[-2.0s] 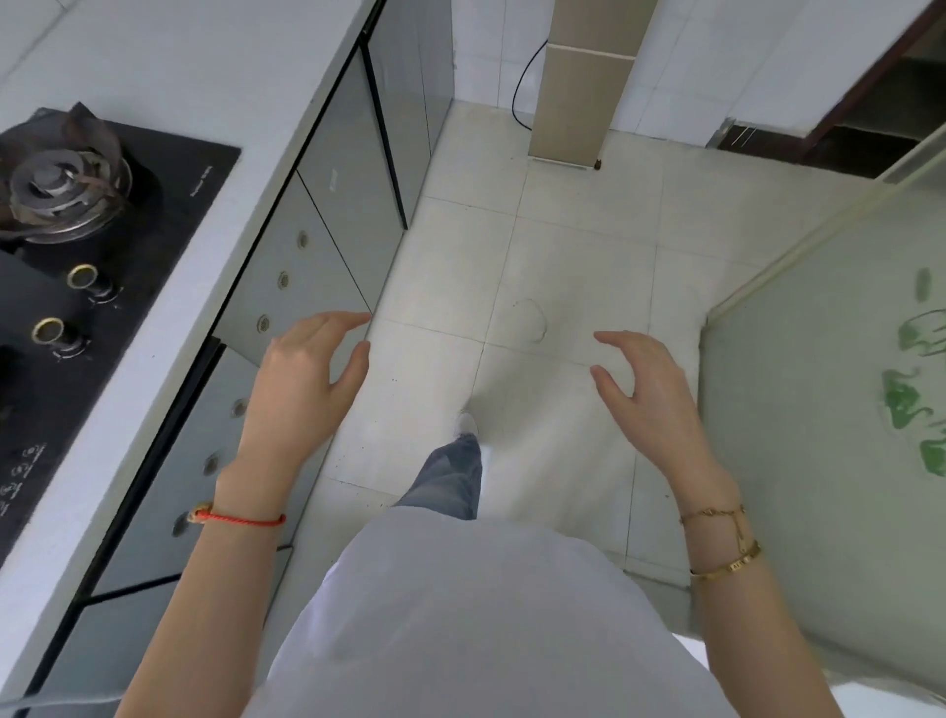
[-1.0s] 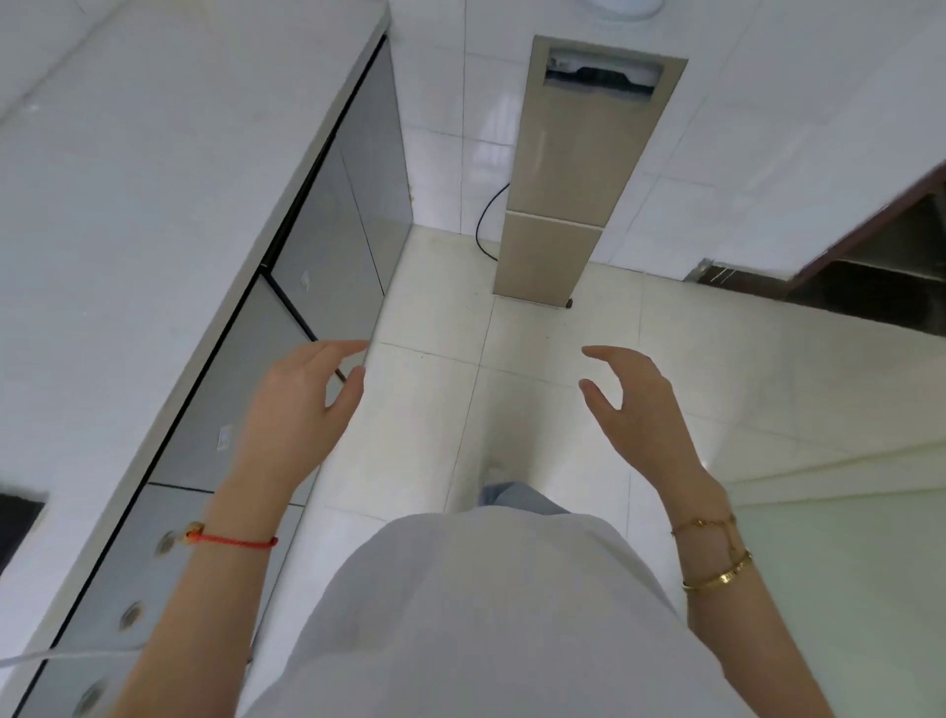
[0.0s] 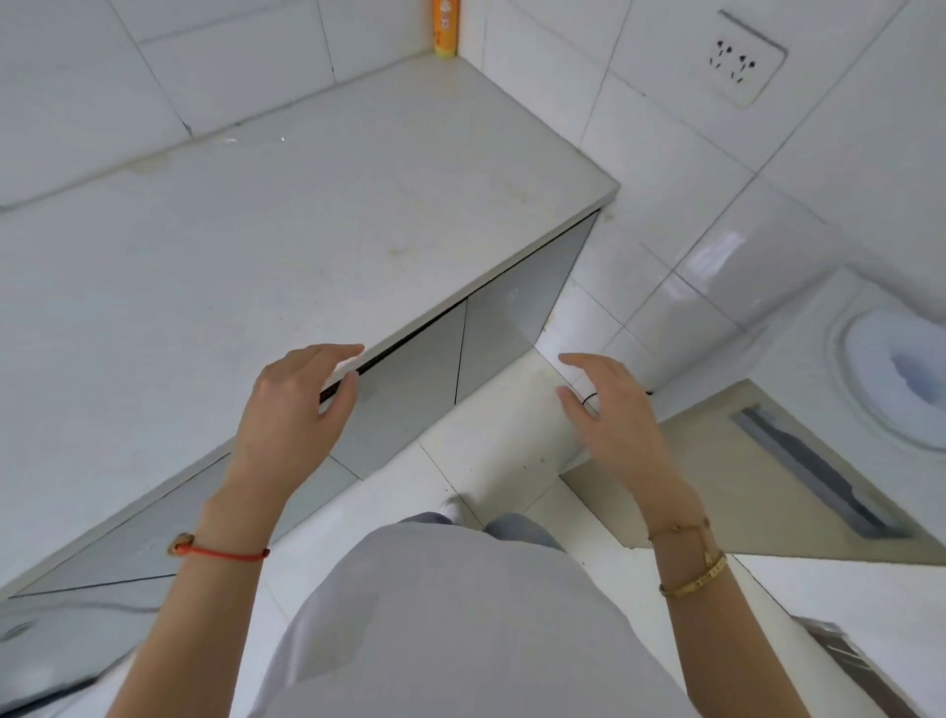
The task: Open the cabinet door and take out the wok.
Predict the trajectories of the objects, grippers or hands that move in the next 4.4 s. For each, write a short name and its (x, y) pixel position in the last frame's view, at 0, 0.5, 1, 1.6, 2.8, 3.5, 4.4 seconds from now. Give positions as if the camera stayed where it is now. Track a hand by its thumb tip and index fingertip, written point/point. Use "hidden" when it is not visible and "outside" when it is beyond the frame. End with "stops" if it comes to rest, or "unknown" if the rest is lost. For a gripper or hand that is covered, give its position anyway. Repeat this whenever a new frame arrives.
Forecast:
gray cabinet door with black trim: (189, 518) (189, 518) (189, 518) (189, 518) (189, 518) (239, 499) (278, 548)
left hand: (344, 380)/(354, 356) (337, 396)/(333, 368) (393, 522)/(369, 498) (331, 656)/(310, 625) (288, 497)/(271, 483) (256, 448)/(241, 435) (298, 538)/(257, 541)
right hand: (564, 390)/(562, 360) (525, 304)/(507, 280) (498, 356)/(472, 341) (460, 462)/(434, 440) (344, 446)/(329, 433) (327, 440)/(313, 423) (339, 541)/(317, 513)

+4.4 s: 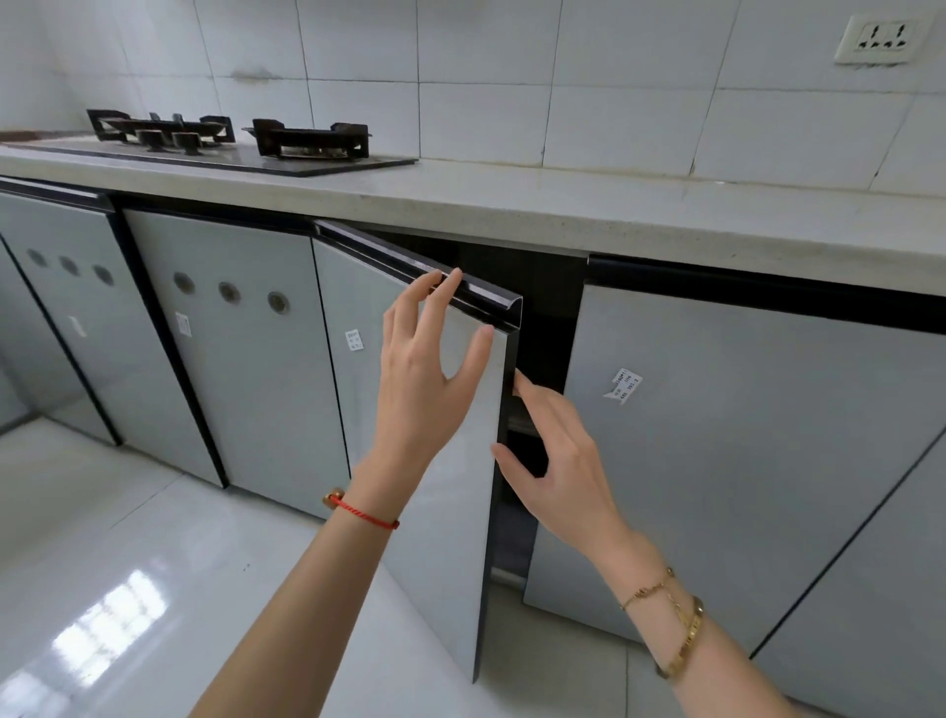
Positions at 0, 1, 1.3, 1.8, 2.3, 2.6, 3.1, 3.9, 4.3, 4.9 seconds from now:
gray cabinet door with black trim: (417, 452) (300, 463) (267, 458) (262, 452) (330, 482) stops
gray cabinet door with black trim: (732, 459) (732, 459) (732, 459) (732, 459) (732, 459) (732, 459) (719, 467) (741, 555) (871, 649) outside
left hand: (483, 327)/(455, 275) (120, 372)/(82, 309) outside outside (298, 346)/(300, 304) (498, 358)/(498, 320) (601, 347)/(579, 307) (667, 491)/(678, 456) outside outside
right hand: (495, 440)/(515, 373) (147, 522)/(150, 415) (45, 516)/(30, 396) (26, 483)/(2, 373) (421, 399)/(417, 346) (582, 358)/(599, 298) (599, 335)/(613, 273) (717, 439)/(736, 366) outside unknown

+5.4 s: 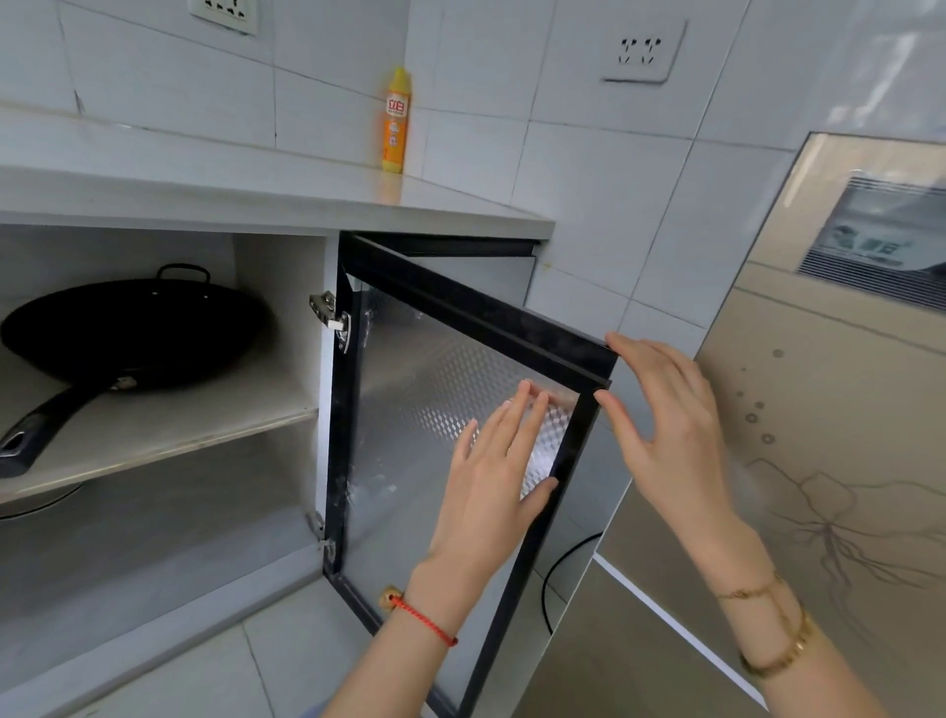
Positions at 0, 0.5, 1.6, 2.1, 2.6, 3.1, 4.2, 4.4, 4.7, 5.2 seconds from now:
gray cabinet door with black trim: (446, 459) (441, 465) (416, 418) stops
black wok with long handle: (136, 332) (136, 332) (136, 332) (144, 318) (125, 341) (113, 367) (107, 380) (92, 398) (57, 390) outside
left hand: (551, 475)/(539, 392) (530, 482)/(521, 402) (30, 423)/outside (66, 390)/(56, 396) (115, 440)/(105, 441) (179, 487)/(164, 478) (204, 520)/(195, 495) (221, 535)/(214, 513) (252, 567)/(239, 543) unknown
right hand: (606, 390)/(617, 342) (588, 400)/(601, 344) (138, 399)/(146, 362) (22, 438)/(75, 410) (73, 490)/(96, 467) (164, 539)/(181, 519) (200, 562)/(199, 546) (223, 583)/(219, 565) (260, 646)/(264, 632) unknown

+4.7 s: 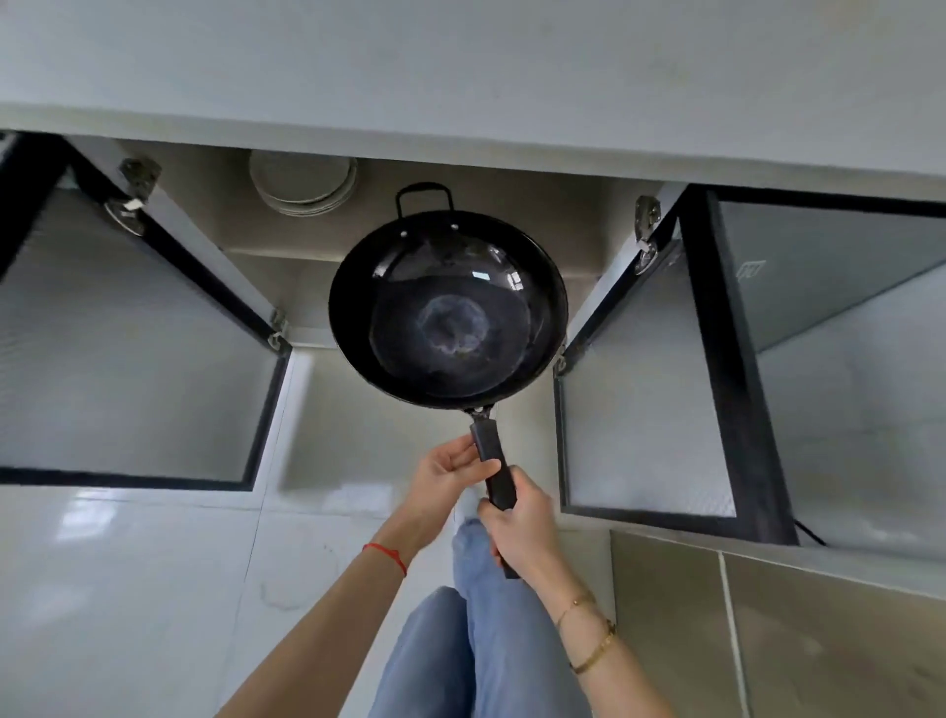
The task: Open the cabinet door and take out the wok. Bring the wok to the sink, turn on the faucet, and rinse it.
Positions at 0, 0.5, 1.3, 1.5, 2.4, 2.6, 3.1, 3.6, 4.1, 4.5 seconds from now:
black wok with long handle: (448, 309) (361, 441) hidden hidden hidden hidden hidden hidden hidden hidden
left hand: (496, 468)/(497, 440) outside/(506, 673) outside/(351, 717) outside/(186, 700) unknown
right hand: (487, 503)/(490, 497) outside outside outside unknown

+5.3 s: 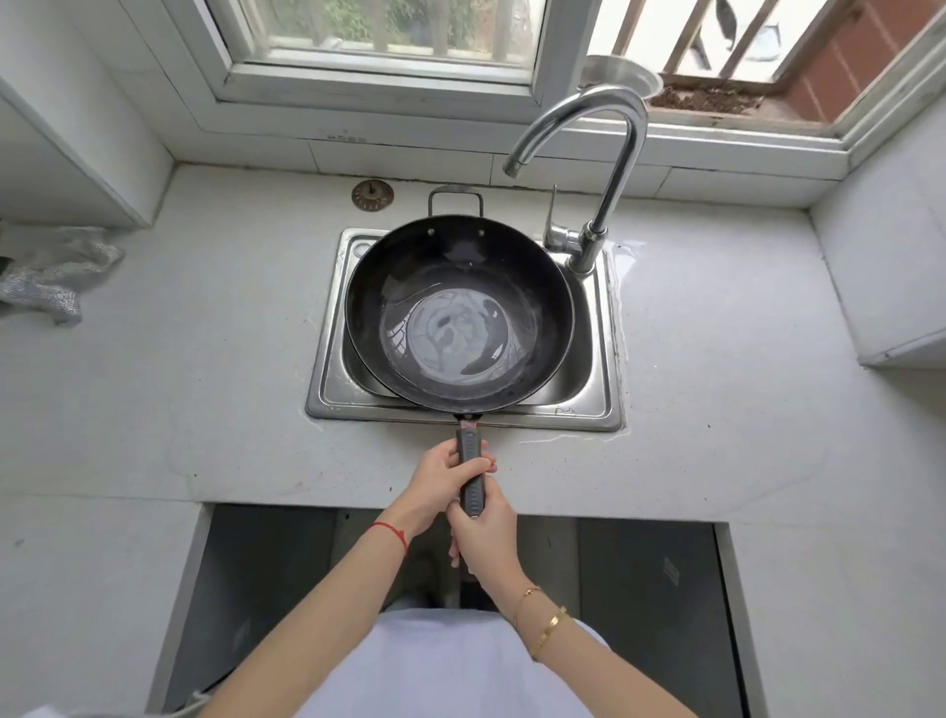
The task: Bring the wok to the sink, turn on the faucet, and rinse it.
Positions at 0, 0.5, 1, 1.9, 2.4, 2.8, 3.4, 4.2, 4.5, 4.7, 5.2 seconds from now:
left hand: (488, 462)/(485, 446) (487, 462)/(479, 456) (487, 459)/(476, 453) (495, 454)/(482, 444) (495, 455)/(480, 444) (489, 459)/(479, 447) (480, 449)/(483, 451) (481, 450)/(484, 456) (493, 455)/(492, 453) (494, 453)/(495, 455) (500, 444)/(500, 437)
right hand: (448, 495)/(457, 479) (513, 456)/(516, 448) (557, 240)/(567, 223) (539, 218)/(556, 194) (531, 220)/(548, 200) (551, 291)/(554, 274) (462, 486)/(470, 481) (451, 478)/(448, 491) (465, 482)/(461, 501) (467, 488)/(461, 501) (476, 489)/(476, 503)

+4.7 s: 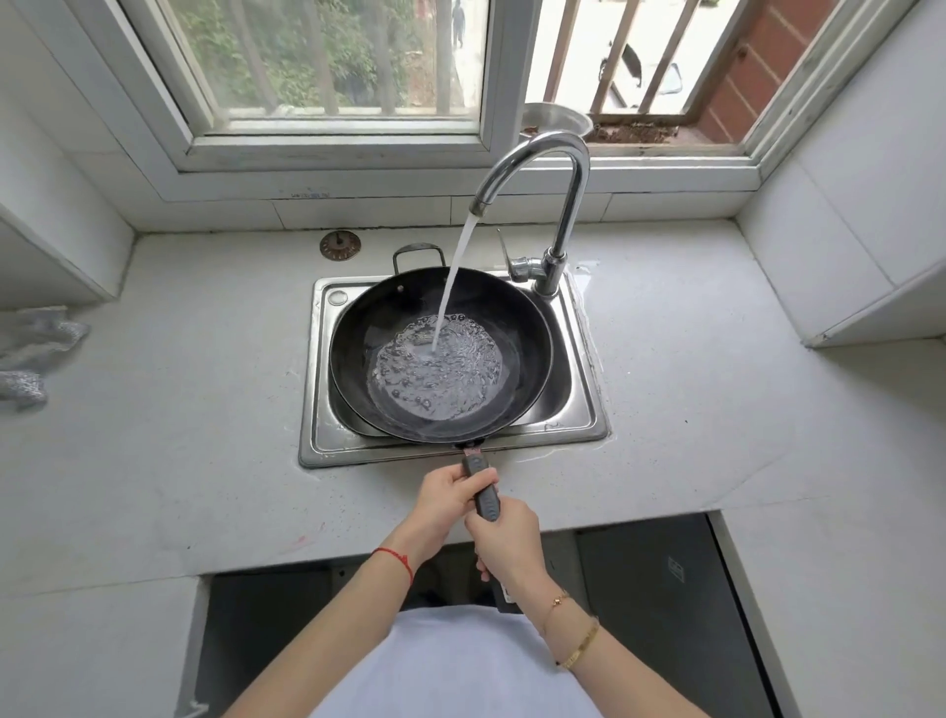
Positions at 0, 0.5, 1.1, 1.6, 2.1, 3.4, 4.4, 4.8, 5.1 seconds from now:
black wok with long handle: (442, 354) (435, 330) (430, 336) (439, 339) (424, 341) (423, 342) (394, 341) (401, 335) (407, 326)
left hand: (495, 474)/(495, 477) (500, 464)/(499, 457) (493, 455)/(491, 459) (506, 472)/(508, 468) (499, 461)/(497, 460) (494, 464)/(494, 463) (453, 456)/(467, 458) (466, 450)/(480, 455) (484, 451)/(489, 457)
right hand: (474, 512)/(471, 525) (484, 511)/(486, 524) (471, 503)/(479, 519) (492, 519)/(498, 528) (488, 511)/(491, 517) (486, 513)/(488, 516) (447, 515)/(456, 517) (464, 507)/(472, 512) (486, 501)/(492, 512)

